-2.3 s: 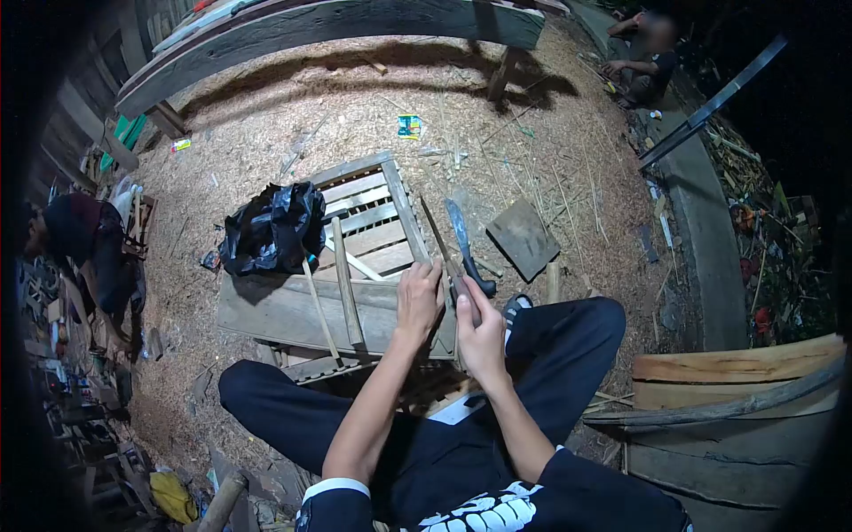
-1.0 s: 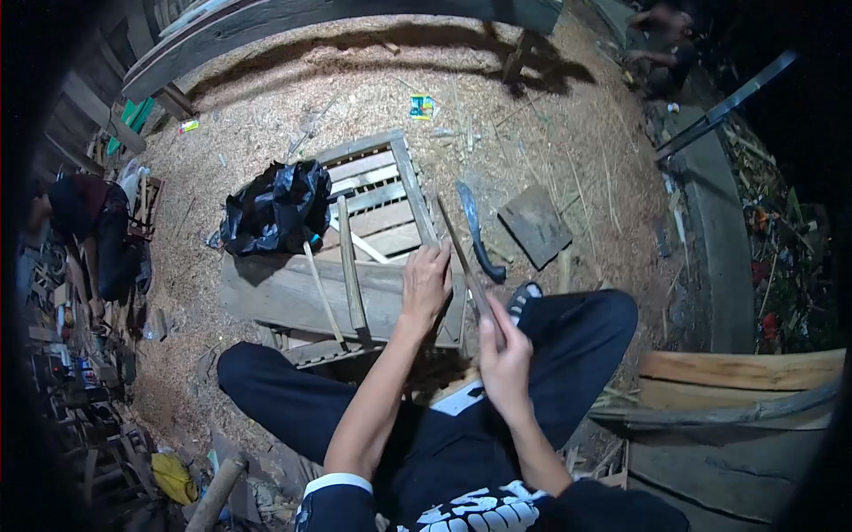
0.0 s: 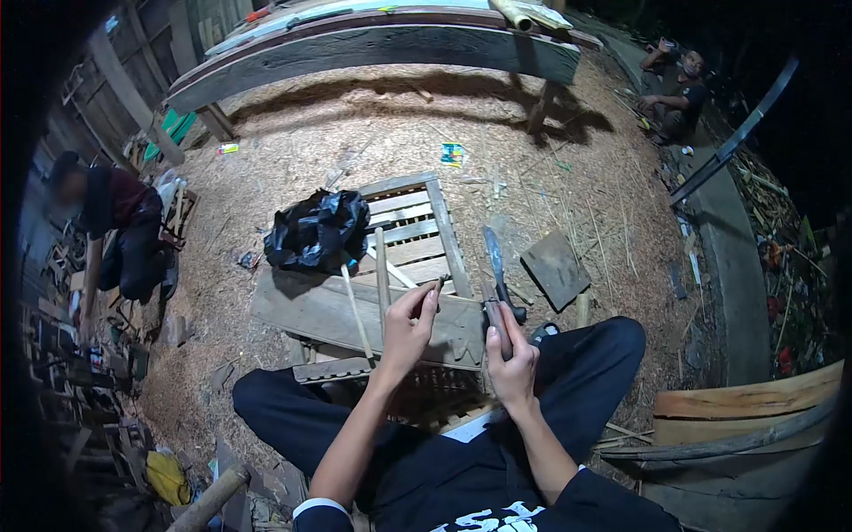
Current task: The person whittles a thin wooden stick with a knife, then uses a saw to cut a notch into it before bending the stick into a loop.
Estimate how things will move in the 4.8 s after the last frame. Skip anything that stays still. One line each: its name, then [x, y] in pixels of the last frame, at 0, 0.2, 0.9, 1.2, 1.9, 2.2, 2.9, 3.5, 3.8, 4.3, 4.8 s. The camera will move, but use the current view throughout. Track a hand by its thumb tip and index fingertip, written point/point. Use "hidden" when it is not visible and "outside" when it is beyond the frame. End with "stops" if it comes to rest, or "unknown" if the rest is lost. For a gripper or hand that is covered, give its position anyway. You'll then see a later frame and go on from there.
hand saw with brown handle: [490, 298] [455, 272] [409, 262] stops
thin wooden stick: [437, 286] [418, 290] [342, 338] [353, 344] [357, 342] [354, 337] [352, 331] stops
left hand: [433, 291]/[434, 280] [412, 292]/[418, 281] [387, 302]/[387, 290] [402, 310]/[401, 297] [413, 317]/[412, 301] [412, 316]/[410, 302] [407, 324]/[410, 304] [403, 327]/[415, 312] [404, 322]/[412, 302] [409, 308]/[406, 296] [415, 313]/[408, 309]
right hand: [494, 325]/[505, 302] [460, 315]/[470, 284] [417, 304]/[409, 275] [426, 305]/[423, 290] [429, 312]/[426, 300] [427, 308]/[423, 297] [426, 313]/[423, 302] [427, 320]/[425, 312] [426, 312]/[424, 302] [425, 305]/[427, 292] [425, 315]/[433, 300]

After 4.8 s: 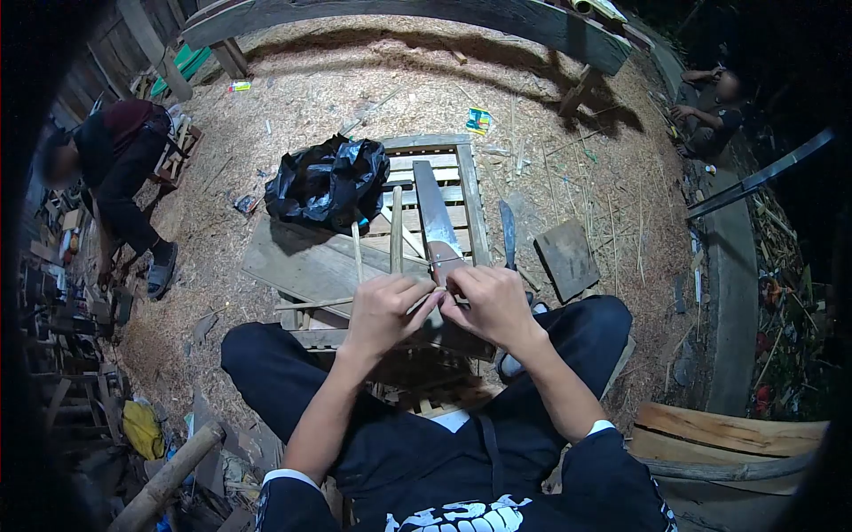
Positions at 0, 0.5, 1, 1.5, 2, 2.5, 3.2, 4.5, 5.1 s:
thin wooden stick: [357, 299] [359, 302] [354, 308] [354, 301] [353, 296] [354, 307] [451, 321] [447, 334] [445, 339]
left hand: [434, 292]/[427, 287] [438, 294]/[431, 287] [434, 284]/[427, 276] [436, 292]/[424, 289] [435, 291]/[423, 282] [435, 292]/[418, 286] [454, 325]/[454, 314] [454, 338]/[461, 319] [454, 338]/[461, 325]
right hand: [445, 296]/[457, 281] [440, 301]/[454, 282] [439, 290]/[452, 279] [441, 297]/[451, 283] [470, 277]/[472, 266] [473, 298]/[475, 242] [465, 296]/[464, 232] [473, 359]/[486, 278] [469, 358]/[484, 277]

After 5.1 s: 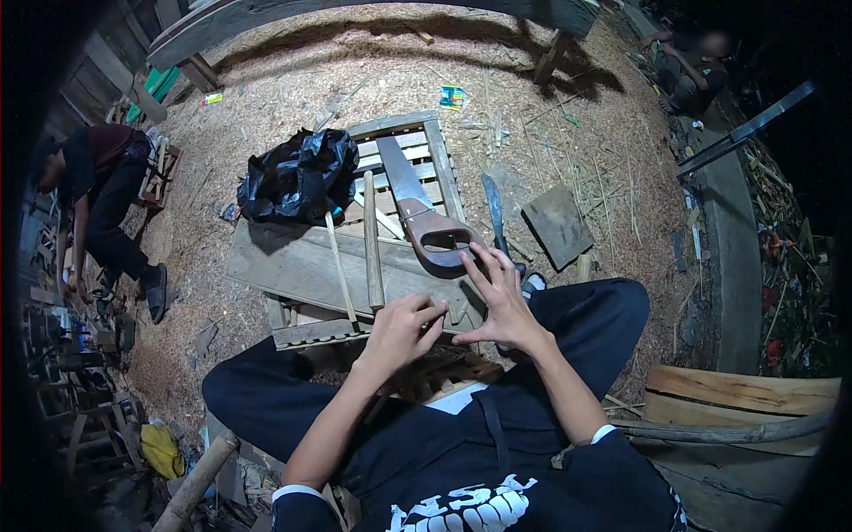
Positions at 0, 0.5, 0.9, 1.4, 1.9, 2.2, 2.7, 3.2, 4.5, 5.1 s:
left hand: [438, 317]/[444, 302] [437, 317]/[444, 298] [439, 315]/[444, 298] [439, 313]/[443, 298] [440, 314]/[435, 307] [440, 315]/[435, 308] [440, 320]/[430, 315] stops
right hand: [458, 336]/[461, 250] [457, 327]/[467, 247] [457, 326]/[467, 247] [456, 323]/[461, 253] [457, 314]/[453, 300] [456, 310]/[452, 300] [456, 308]/[453, 293] [461, 319]/[456, 301] [450, 320]/[455, 301] [448, 319]/[456, 301]

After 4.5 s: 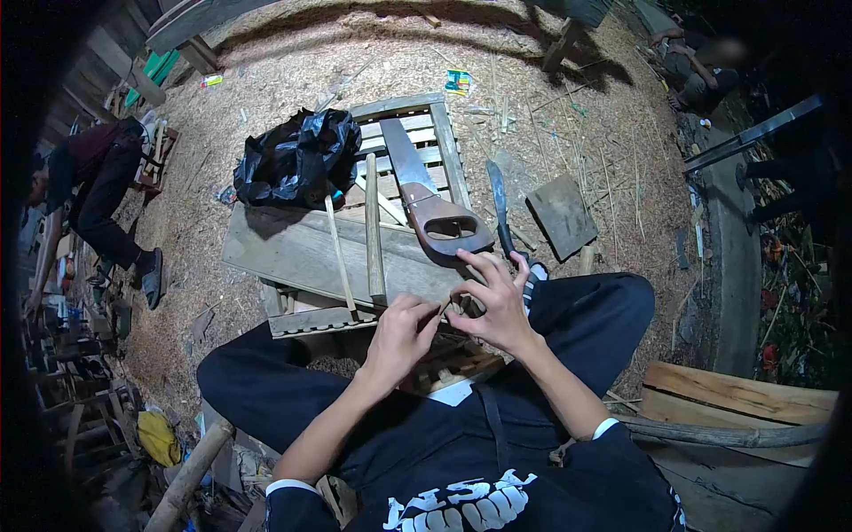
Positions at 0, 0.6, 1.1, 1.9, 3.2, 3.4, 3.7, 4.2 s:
thin wooden stick: [423, 323] [425, 321] [425, 321] [425, 322] [357, 346] [336, 294] [331, 265] [331, 252]
left hand: [436, 317]/[438, 300] [434, 319]/[437, 305] [435, 319]/[437, 306] [434, 318]/[437, 306] [416, 329]/[420, 309] [405, 297]/[415, 273] [393, 261]/[405, 237] [383, 260]/[403, 229]
right hand: [452, 311]/[459, 291] [451, 310]/[459, 291] [450, 308]/[458, 292] [448, 308]/[448, 292] [438, 314]/[436, 300] [437, 286]/[433, 273] [423, 251]/[420, 240] [417, 244]/[415, 233]

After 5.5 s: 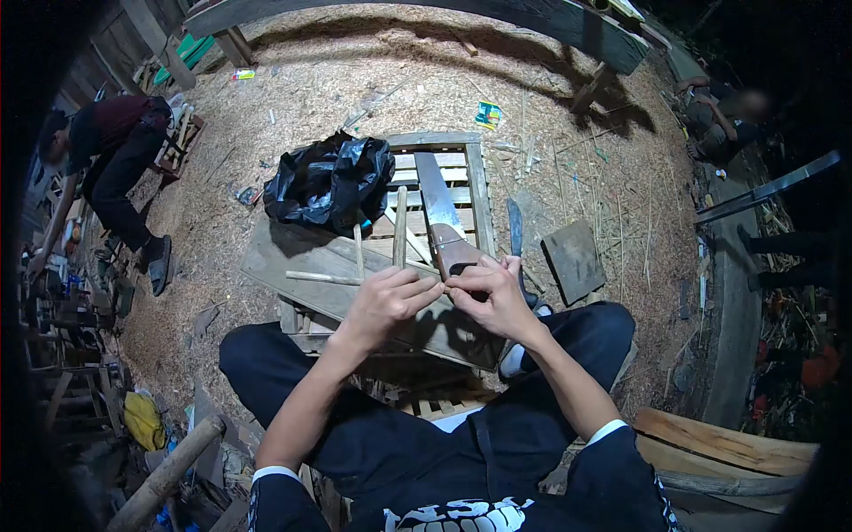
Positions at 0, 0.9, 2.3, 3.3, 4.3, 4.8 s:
thin wooden stick: [365, 282] [361, 282] [369, 291] [376, 293] [367, 297] [295, 302]
hammer with wooden handle: [399, 239] [399, 239] [399, 239] [399, 239] [399, 239] [396, 260]
left hand: [420, 303]/[442, 283] [431, 299]/[435, 286] [434, 303]/[446, 289] [440, 298]/[442, 286] [434, 297]/[431, 286] [340, 283]/[336, 278]
right hand: [451, 293]/[448, 284] [446, 296]/[443, 287] [456, 302]/[454, 292] [457, 305]/[456, 288] [449, 301]/[447, 280] [385, 333]/[393, 289]

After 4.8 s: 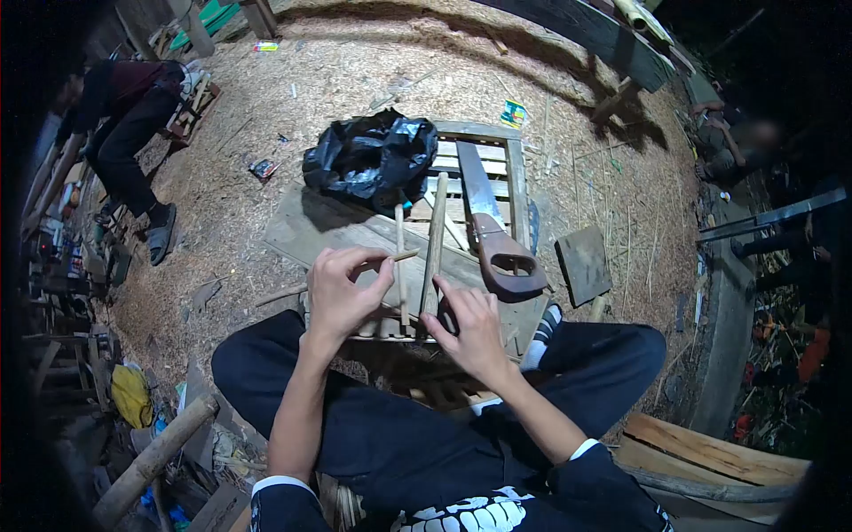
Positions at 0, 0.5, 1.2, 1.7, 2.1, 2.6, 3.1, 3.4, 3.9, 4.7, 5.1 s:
hand saw with brown handle: [486, 217] [486, 217] [486, 217] [482, 217] [478, 216] [570, 256] [576, 279] [563, 281] [556, 283] stops
thin wooden stick: [338, 278] [313, 290] [398, 298] [402, 292] [396, 291] [440, 285] [482, 262] stops
hammer with wooden handle: [435, 245] [406, 230] stops
left hand: [391, 261]/[385, 256] [368, 270]/[362, 264] [456, 296]/[453, 290] [457, 287]/[452, 282] [457, 286]/[455, 280] [507, 283]/[503, 275] [534, 267]/[533, 259] stops
right hand: [426, 317]/[438, 273] [384, 306]/[393, 268] [496, 323]/[527, 282] [467, 323]/[502, 286] [477, 290]/[489, 261] [588, 310]/[584, 304] [568, 331]/[571, 344] [558, 333]/[560, 348] [562, 336]/[556, 351] [561, 337]/[558, 353] [555, 332]/[551, 351]

